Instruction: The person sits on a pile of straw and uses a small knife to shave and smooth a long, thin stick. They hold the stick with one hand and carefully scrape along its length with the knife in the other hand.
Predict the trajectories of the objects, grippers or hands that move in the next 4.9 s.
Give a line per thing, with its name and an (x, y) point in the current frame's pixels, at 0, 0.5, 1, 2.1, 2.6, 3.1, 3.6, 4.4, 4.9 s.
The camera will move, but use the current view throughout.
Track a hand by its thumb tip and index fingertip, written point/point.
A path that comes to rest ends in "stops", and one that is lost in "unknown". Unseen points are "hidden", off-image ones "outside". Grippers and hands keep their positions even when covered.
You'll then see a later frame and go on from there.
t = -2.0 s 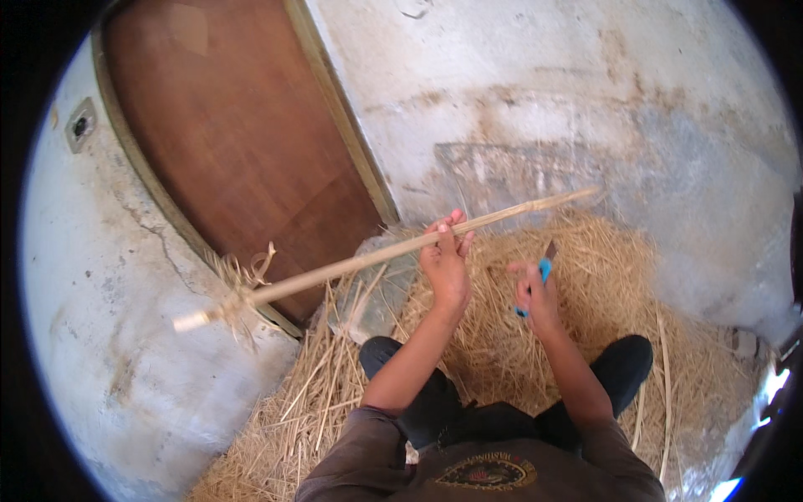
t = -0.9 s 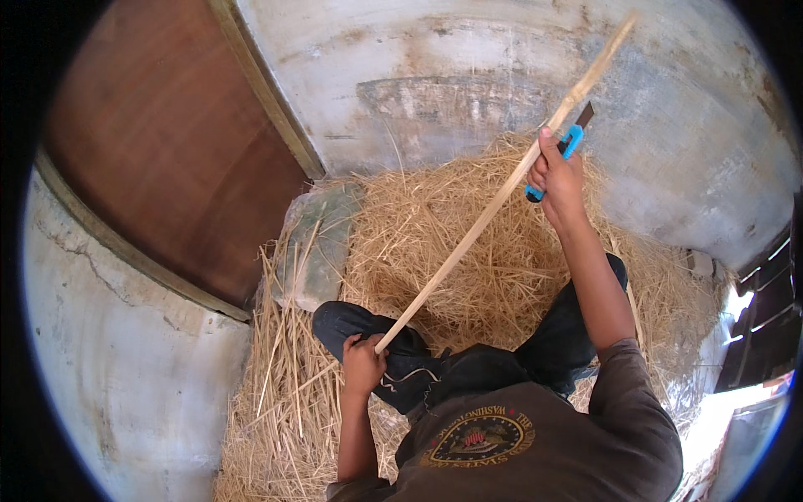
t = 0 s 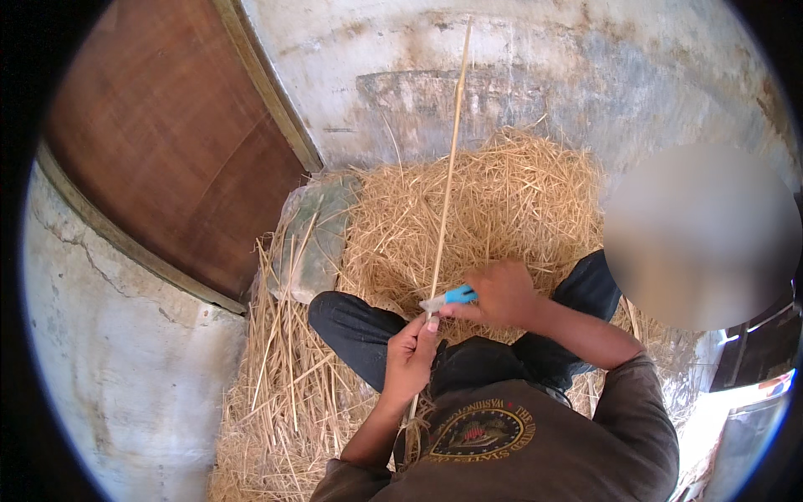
long thin bamboo stick: (442, 238) (456, 246) (484, 249) (445, 249) (477, 253) (475, 233) (485, 236) (445, 213) (445, 211)
blue utility knife: (459, 296) (488, 209) (532, 228) (454, 280) (525, 136) (507, 175) (520, 176) (461, 255) (461, 215)
left hand: (433, 323)/(444, 315) (444, 335)/(449, 326) (456, 334)/(471, 334) (437, 344)/(437, 328) (450, 356)/(454, 340) (453, 329)/(459, 321) (449, 324)/(463, 320) (441, 286)/(453, 284) (445, 290)/(454, 287)
right hand: (449, 312)/(482, 290) (473, 219)/(510, 214) (513, 229)/(533, 235) (445, 284)/(481, 262) (509, 142)/(538, 145) (507, 151)/(509, 189) (528, 150)/(529, 185) (452, 274)/(478, 251) (450, 228)/(477, 210)

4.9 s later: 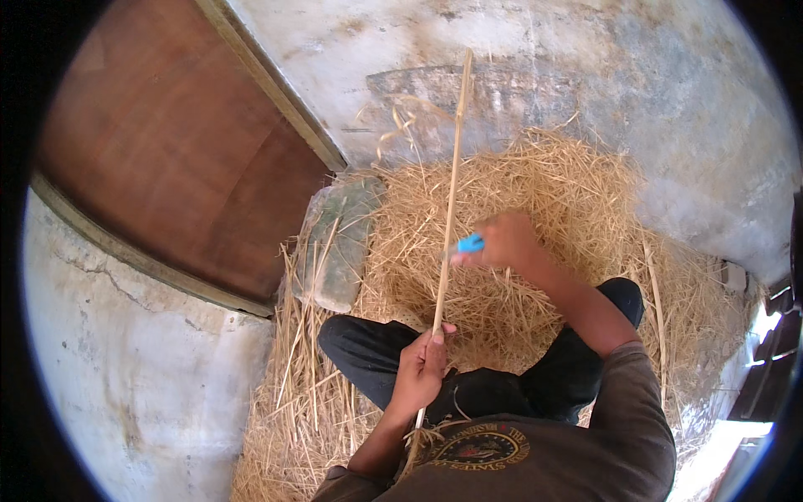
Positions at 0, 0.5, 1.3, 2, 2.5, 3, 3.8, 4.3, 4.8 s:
long thin bamboo stick: (448, 248) (474, 256) (445, 241) (452, 246) (491, 266) (484, 253) (455, 234) (441, 224) (484, 245)
blue utility knife: (472, 245) (524, 163) (465, 315) (470, 271) (540, 156) (521, 199) (485, 254) (472, 234) (529, 142)
left hand: (442, 340)/(455, 333) (446, 359)/(460, 351) (420, 331)/(445, 347) (432, 327)/(442, 350) (449, 355)/(455, 382) (452, 349)/(458, 371) (445, 324)/(456, 343) (436, 322)/(448, 342) (455, 356)/(460, 376)
right hand: (457, 261)/(491, 237) (506, 137)/(530, 170) (454, 338)/(484, 309) (459, 289)/(493, 263) (520, 155)/(548, 164) (518, 172)/(523, 216) (469, 281)/(503, 245) (458, 264)/(493, 224) (510, 151)/(537, 153)

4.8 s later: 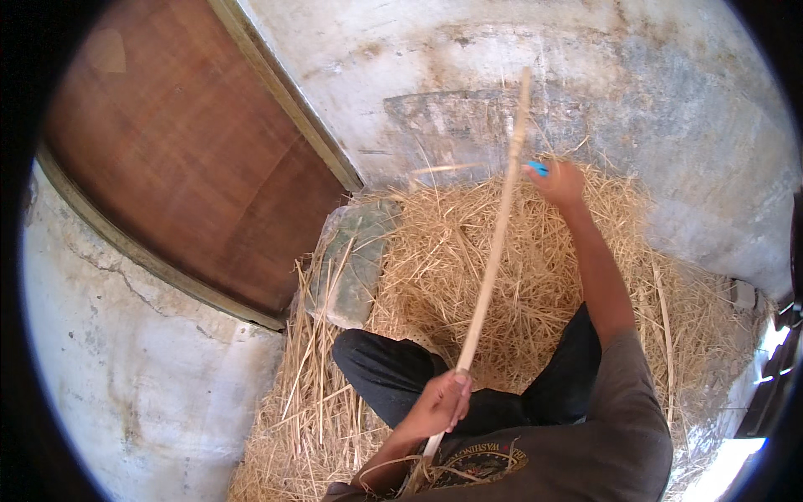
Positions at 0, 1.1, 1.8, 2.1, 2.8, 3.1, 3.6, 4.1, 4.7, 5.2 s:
long thin bamboo stick: (492, 269) (423, 254) (489, 275) (472, 267) (453, 263) (444, 260) (459, 267) (449, 262) (457, 272) (472, 278)
blue utility knife: (538, 168) (467, 311) (535, 180) (518, 189) (473, 288) (466, 265) (512, 180) (472, 268) (487, 220) (519, 186)
left hand: (461, 374)/(464, 394) (426, 339)/(438, 356) (482, 368)/(479, 379) (455, 354)/(458, 373) (457, 346)/(455, 354) (452, 346)/(451, 351) (449, 367)/(454, 372) (447, 354)/(459, 352) (457, 367)/(460, 359) (452, 375)/(465, 375)
right hand: (519, 177)/(546, 178) (453, 325)/(482, 310) (515, 177)/(537, 195) (495, 178)/(517, 207) (458, 312)/(494, 287) (451, 286)/(483, 264) (490, 170)/(515, 200) (450, 291)/(484, 279) (470, 228)/(503, 228) (497, 180)/(525, 208)

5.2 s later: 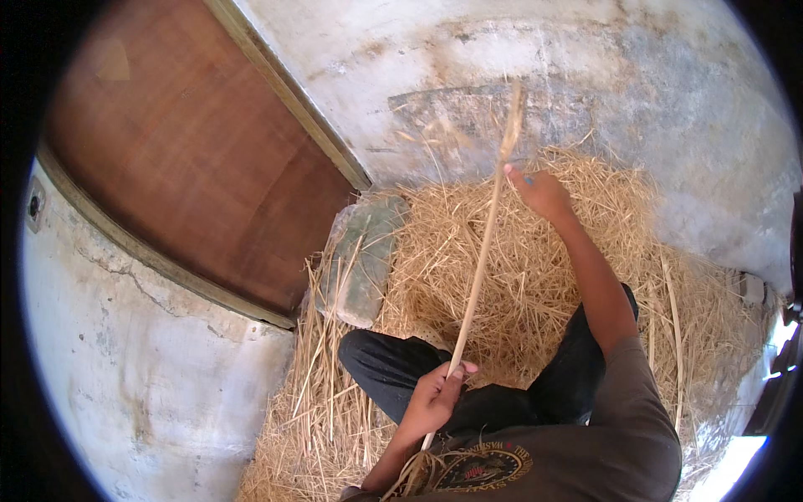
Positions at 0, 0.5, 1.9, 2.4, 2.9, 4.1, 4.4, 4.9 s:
long thin bamboo stick: (481, 272) (473, 261) (458, 271) (474, 272) (481, 277) (468, 277) (461, 272) (493, 298)
blue utility knife: (528, 181) (490, 277) (476, 329) (482, 308) (509, 213) (473, 309) (471, 302) (544, 199)
left hand: (461, 370)/(473, 370) (459, 355)/(477, 357) (450, 358)/(463, 351) (468, 360)/(476, 355) (473, 370)/(481, 363) (454, 364)/(449, 346) (453, 356)/(445, 336) (463, 388)/(462, 377)
right hand: (505, 174)/(535, 203) (473, 293)/(508, 279) (464, 348)/(499, 323) (470, 332)/(503, 306) (491, 216)/(522, 225) (460, 323)/(497, 309) (459, 322)/(491, 295) (526, 194)/(543, 209)

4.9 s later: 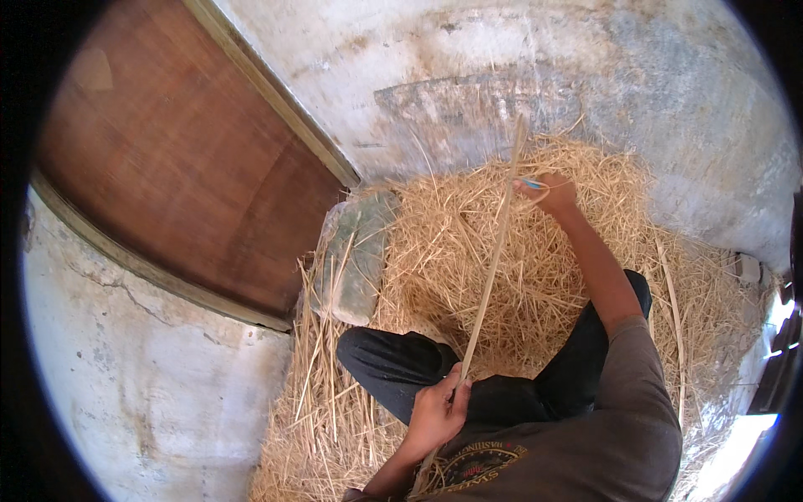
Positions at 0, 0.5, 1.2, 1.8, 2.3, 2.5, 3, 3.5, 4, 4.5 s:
long thin bamboo stick: (488, 289) (453, 268) (459, 264) (479, 278) (473, 280) (457, 267) (467, 269) (476, 279) (481, 289) (474, 284)
blue utility knife: (533, 186) (480, 268) (471, 289) (504, 218) (501, 242) (475, 314) (483, 281) (495, 252) (527, 187) (498, 243)
left hand: (465, 383)/(462, 372) (440, 353)/(462, 347) (453, 351)/(460, 341) (464, 372)/(472, 362) (451, 366)/(473, 365) (441, 358)/(462, 358) (457, 375)/(465, 371) (461, 380)/(470, 376) (456, 396)/(467, 392) (456, 376)/(468, 369)
right hand: (515, 182)/(533, 196) (462, 284)/(497, 277) (459, 311)/(491, 281) (490, 231)/(517, 216) (492, 221)/(517, 263) (463, 330)/(503, 312) (469, 294)/(503, 280) (479, 266)/(514, 259) (510, 183)/(542, 210) (479, 269)/(514, 260)

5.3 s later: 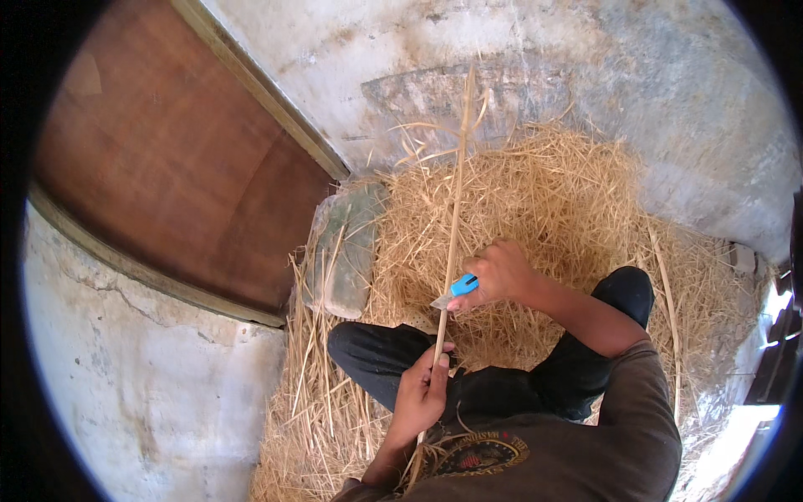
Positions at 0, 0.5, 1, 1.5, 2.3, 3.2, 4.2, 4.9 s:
long thin bamboo stick: (452, 261) (450, 264) (450, 266) (483, 279) (454, 266) (468, 274) (461, 263) (442, 251)
blue utility knife: (463, 286) (468, 272) (467, 266) (525, 168) (483, 237) (503, 210) (486, 225) (490, 235)
left hand: (445, 357)/(453, 347) (442, 368)/(452, 358) (440, 369)/(452, 359) (458, 381)/(471, 373) (443, 361)/(457, 360) (453, 371)/(462, 364) (449, 369)/(460, 368) (426, 347)/(448, 353)
right hand: (453, 312)/(485, 280) (457, 274)/(492, 267) (452, 281)/(488, 268) (506, 167)/(540, 185) (464, 257)/(501, 254) (479, 224)/(515, 237) (469, 242)/(504, 232) (464, 247)/(508, 252)

